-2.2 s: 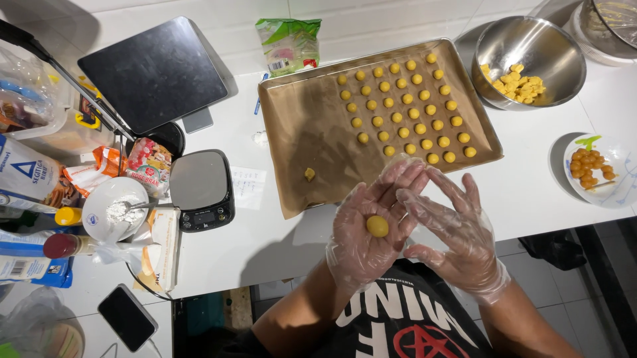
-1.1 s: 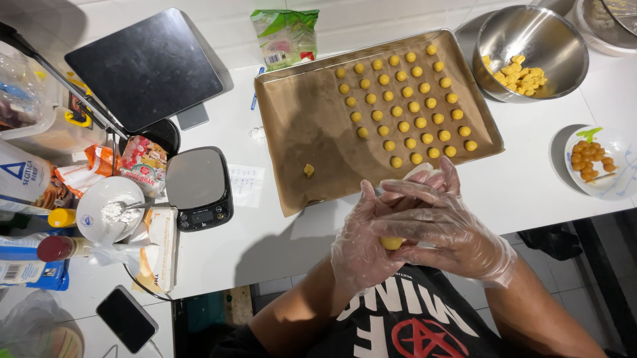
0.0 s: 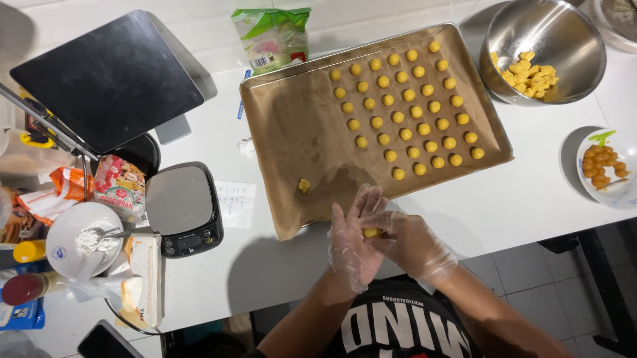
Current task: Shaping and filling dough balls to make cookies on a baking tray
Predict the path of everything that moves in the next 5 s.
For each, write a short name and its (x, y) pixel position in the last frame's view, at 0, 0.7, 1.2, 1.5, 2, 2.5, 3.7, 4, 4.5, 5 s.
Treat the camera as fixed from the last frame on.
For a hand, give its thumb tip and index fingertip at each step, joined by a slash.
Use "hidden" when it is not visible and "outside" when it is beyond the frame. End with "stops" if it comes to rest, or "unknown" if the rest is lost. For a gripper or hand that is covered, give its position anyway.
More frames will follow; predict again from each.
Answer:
smooth yellow dough ball: (371, 233) (371, 196) (372, 171) (372, 157) stops
left hand: (332, 205)/(367, 188) (259, 259)/(284, 233) (257, 265)/(281, 239) (251, 272)/(274, 246) (249, 280)/(270, 255) (250, 286)/(270, 260) (319, 251)/(303, 238) (345, 270)/(319, 259) outside (538, 185)/(540, 169)
right hand: (369, 242)/(358, 223) (370, 163)/(362, 153) (367, 163)/(361, 151) (375, 156)/(372, 146) (381, 157)/(375, 145) (371, 157)/(367, 149) (611, 63)/(602, 48) (523, 46)/(515, 45) (541, 45)/(532, 41) (549, 217)/(546, 205)

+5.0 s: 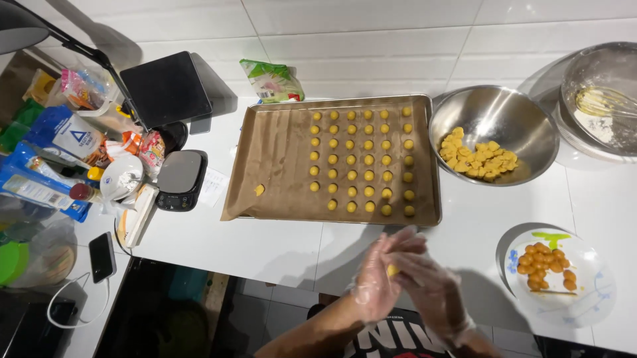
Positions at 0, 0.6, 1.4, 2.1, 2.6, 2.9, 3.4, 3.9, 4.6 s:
yellow dough portion: (392, 270) (356, 266) (301, 261) (322, 265) (339, 271) (334, 273) (335, 279) (322, 280) (330, 271)
left hand: (380, 235)/(409, 229) (347, 232)/(383, 232) (312, 223)/(340, 221) (327, 225)/(356, 224) (339, 230)/(372, 226) (331, 233)/(370, 227) (336, 245)/(370, 237) (320, 244)/(366, 235) (321, 224)/(373, 225)
right hand: (400, 274)/(395, 259) (347, 278)/(342, 268) (313, 268)/(307, 262) (336, 277)/(329, 263) (366, 254)/(368, 241) (359, 273)/(357, 267) (347, 283)/(345, 267) (377, 269)/(370, 255) (359, 271)/(333, 260)

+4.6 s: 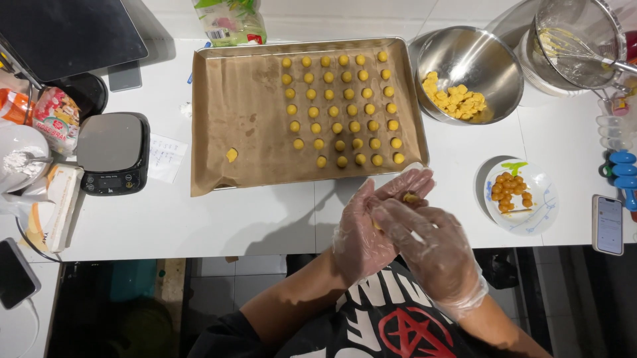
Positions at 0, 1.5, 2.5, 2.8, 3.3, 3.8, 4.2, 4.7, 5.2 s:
yellow dough portion: (378, 226) (386, 206) (362, 227) (349, 233) (353, 238) (445, 238) (508, 235) (447, 250) (404, 259)
small yellow dough scrap: (409, 198) (416, 174) (394, 204) (376, 209) (382, 213) (486, 212) (528, 215) (454, 220) (405, 225)
left hand: (370, 176)/(420, 170) (371, 149)/(432, 145) (347, 176)/(408, 177) (333, 182)/(387, 182) (333, 187)/(396, 185) (452, 191)/(499, 186) (487, 194)/(540, 190) (422, 211)/(458, 193) (383, 225)/(398, 200)
right hand: (401, 221)/(382, 214) (393, 195)/(385, 182) (369, 225)/(362, 215) (344, 242)/(340, 231) (351, 236)/(352, 225) (442, 221)/(429, 210) (495, 249)/(472, 226) (531, 207)/(533, 211) (546, 231)/(536, 224)

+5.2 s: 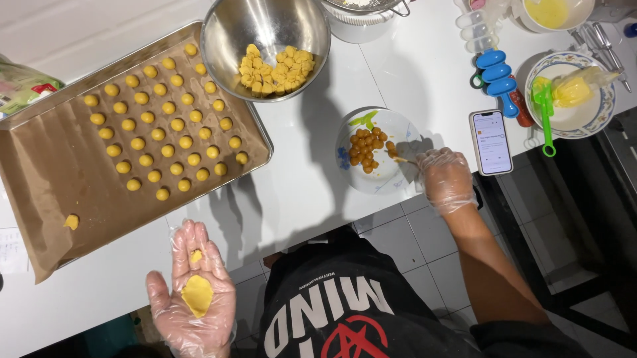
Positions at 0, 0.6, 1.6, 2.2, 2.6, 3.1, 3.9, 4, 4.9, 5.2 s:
yellow dough portion: (197, 295) (195, 301) (201, 291) (265, 246) (277, 249) (274, 249) (292, 257) (293, 258) (284, 242) (259, 242)
small yellow dough scrap: (196, 257) (193, 261) (200, 253) (276, 206) (291, 207) (288, 208) hidden hidden (328, 204) (309, 211)
orange filling ball: (392, 154) (392, 152) (389, 154) (316, 226) (286, 238) (288, 238) (303, 245) (304, 246) (296, 232) (274, 233)
small wooden pick: (405, 160) (405, 156) (399, 155) (331, 226) hidden hidden hidden hidden hidden (377, 162)
left hand: (154, 273)/(177, 234) (151, 281)/(173, 240) (158, 271)/(182, 231) (215, 213)/(264, 178) (229, 209)/(288, 172) (226, 209)/(285, 173) (248, 210)/(301, 186) (248, 210)/(302, 186) (246, 202)/(291, 178) (227, 200)/(268, 180)
right hand: (432, 171)/(422, 165) (420, 168)/(418, 158) (410, 158)/(402, 158) (338, 227)/(333, 223) (312, 245)/(291, 241) (331, 243)/(284, 239) (320, 227)/(300, 218) (316, 230)/(300, 228) (326, 212)/(323, 197) (310, 220)/(311, 208)

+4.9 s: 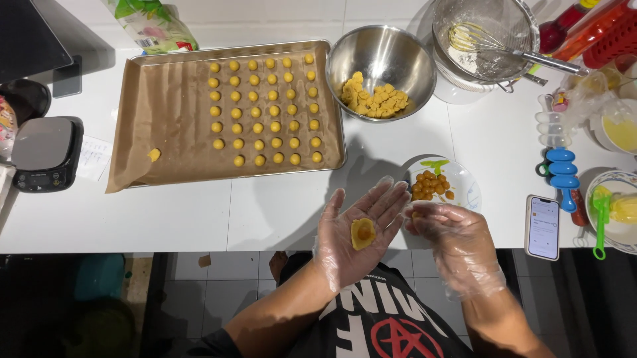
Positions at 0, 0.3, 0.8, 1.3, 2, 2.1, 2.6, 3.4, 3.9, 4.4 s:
yellow dough portion: (362, 234) (342, 225) (273, 215) (205, 212) (188, 216) (188, 217) (187, 221) (192, 223) (206, 227) (237, 234)
small yellow dough scrap: (414, 215) (399, 214) (305, 216) (226, 217) (207, 220) (204, 221) (194, 224) hidden hidden hidden
orange filling ball: (365, 233) (344, 224) (274, 213) (206, 212) (189, 215) (190, 216) (190, 219) (193, 221) (205, 225) (235, 236)
left hand: (344, 188)/(389, 182) (328, 180)/(371, 176) (265, 165)/(310, 164) (184, 162)/(251, 152) (171, 166)/(230, 153) (172, 166)/(230, 153) (174, 173)/(231, 157) (177, 172)/(240, 160) (183, 172)/(241, 158) (226, 196)/(256, 170)
right hand: (411, 221)/(412, 208) (397, 222)/(401, 212) (304, 225)/(313, 203) (227, 225)/(228, 215) (205, 227)/(212, 219) (202, 227)/(208, 218) (196, 236)/(199, 220) (205, 233)/(204, 217) (213, 238)/(234, 208) (230, 243)/(242, 226)

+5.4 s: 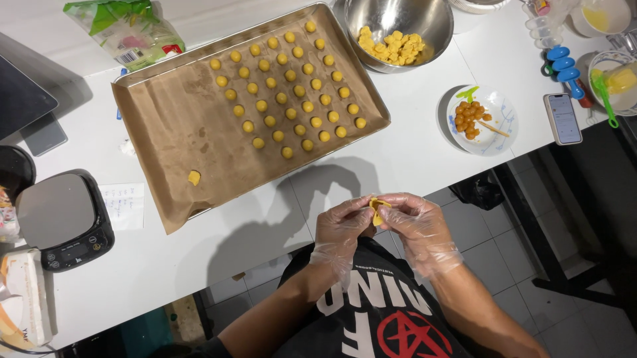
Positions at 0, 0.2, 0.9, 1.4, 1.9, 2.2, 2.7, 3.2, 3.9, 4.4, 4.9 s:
yellow dough portion: (378, 210) (376, 206) (375, 201) (380, 209) (382, 208) (382, 211) (385, 211) (385, 216) (385, 222) (391, 226) (384, 222)
orange filling ball: (373, 203) (373, 200) hidden hidden hidden hidden hidden (382, 211) (382, 217) (392, 222) hidden
left hand: (373, 209)/(371, 196) (367, 204)/(367, 190) (370, 208)/(366, 185) (372, 205)/(377, 193) (376, 206)/(383, 196) (377, 208)/(384, 196) (379, 215)/(379, 188) (387, 224)/(388, 200) (386, 233)/(390, 208) (388, 235)/(391, 214) (382, 231)/(385, 206)
right hand: (376, 207)/(377, 196) (388, 202)/(381, 192) (389, 210)/(385, 188) (380, 219)/(387, 206) (384, 224)/(390, 200) (384, 223)/(393, 207) (389, 212)/(396, 208) (391, 227)/(396, 211) (416, 223)/(424, 215) (403, 229)/(405, 222) (404, 230)/(399, 220)

